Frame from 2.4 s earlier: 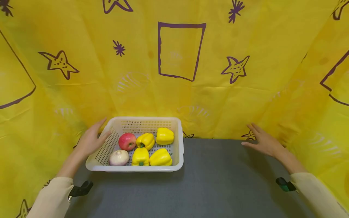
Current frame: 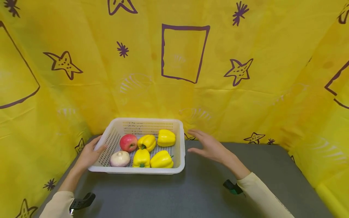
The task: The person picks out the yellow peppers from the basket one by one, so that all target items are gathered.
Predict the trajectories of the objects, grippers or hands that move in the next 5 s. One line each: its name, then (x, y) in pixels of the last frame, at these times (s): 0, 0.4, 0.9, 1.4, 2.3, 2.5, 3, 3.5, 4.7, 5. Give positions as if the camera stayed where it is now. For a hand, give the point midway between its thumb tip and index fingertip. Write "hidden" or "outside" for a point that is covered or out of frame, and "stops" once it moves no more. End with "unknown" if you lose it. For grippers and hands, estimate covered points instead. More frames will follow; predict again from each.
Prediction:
yellow bell pepper: (162, 160) (162, 160) (162, 160) (162, 160) (160, 159) (158, 158) (157, 152) (163, 149) (187, 131) (195, 133)
right hand: (186, 143) (175, 146) (162, 155) (158, 161) (160, 158) (161, 158) (158, 151) (160, 150) (184, 132) (193, 133)

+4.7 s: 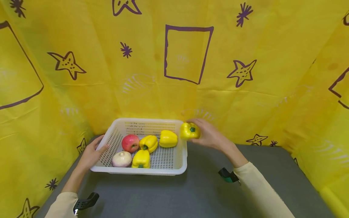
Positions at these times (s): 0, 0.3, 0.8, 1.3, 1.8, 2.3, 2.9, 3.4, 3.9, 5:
yellow bell pepper: (190, 131) (198, 133) (204, 141) (208, 144) stops
right hand: (187, 133) (195, 134) (201, 140) (205, 142) (206, 142) (207, 136) (194, 131) (180, 131) (168, 131) (158, 140)

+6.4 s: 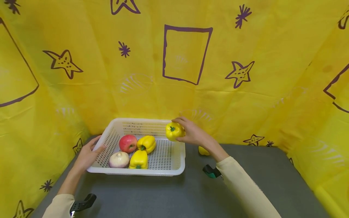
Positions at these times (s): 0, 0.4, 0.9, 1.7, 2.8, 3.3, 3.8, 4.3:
yellow bell pepper: (174, 131) (186, 128) (214, 127) (229, 137) (232, 146) stops
right hand: (172, 130) (184, 128) (214, 127) (230, 135) (234, 144) (237, 140) (237, 138) (232, 136)

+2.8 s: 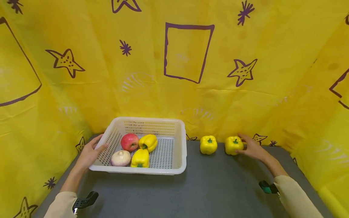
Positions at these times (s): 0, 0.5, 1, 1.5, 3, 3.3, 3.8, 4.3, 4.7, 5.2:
right hand: (236, 143) (240, 140) (239, 137) (234, 135) (200, 133) (188, 135) (172, 139) (151, 149) (140, 157) (134, 161)

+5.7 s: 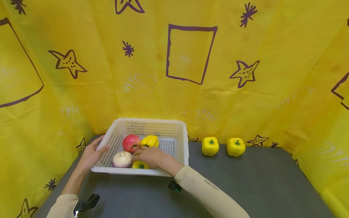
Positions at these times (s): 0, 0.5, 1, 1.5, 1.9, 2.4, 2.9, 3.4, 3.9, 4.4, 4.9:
yellow bell pepper: (141, 163) (143, 158) (152, 148) (164, 141) (176, 137) (189, 137) (208, 134) (234, 133) (258, 136) (262, 149) (259, 150)
right hand: (134, 165) (138, 159) (150, 150) (162, 142) (174, 138) (189, 138) (207, 135) (236, 133) (262, 137) (266, 149) (263, 150)

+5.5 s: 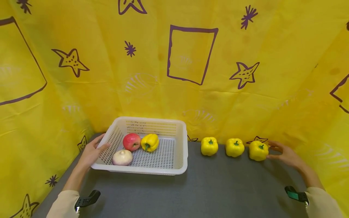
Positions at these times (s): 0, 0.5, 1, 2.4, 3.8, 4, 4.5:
right hand: (267, 151) (260, 142) (239, 137) (180, 132) (145, 143) (145, 145) (148, 144)

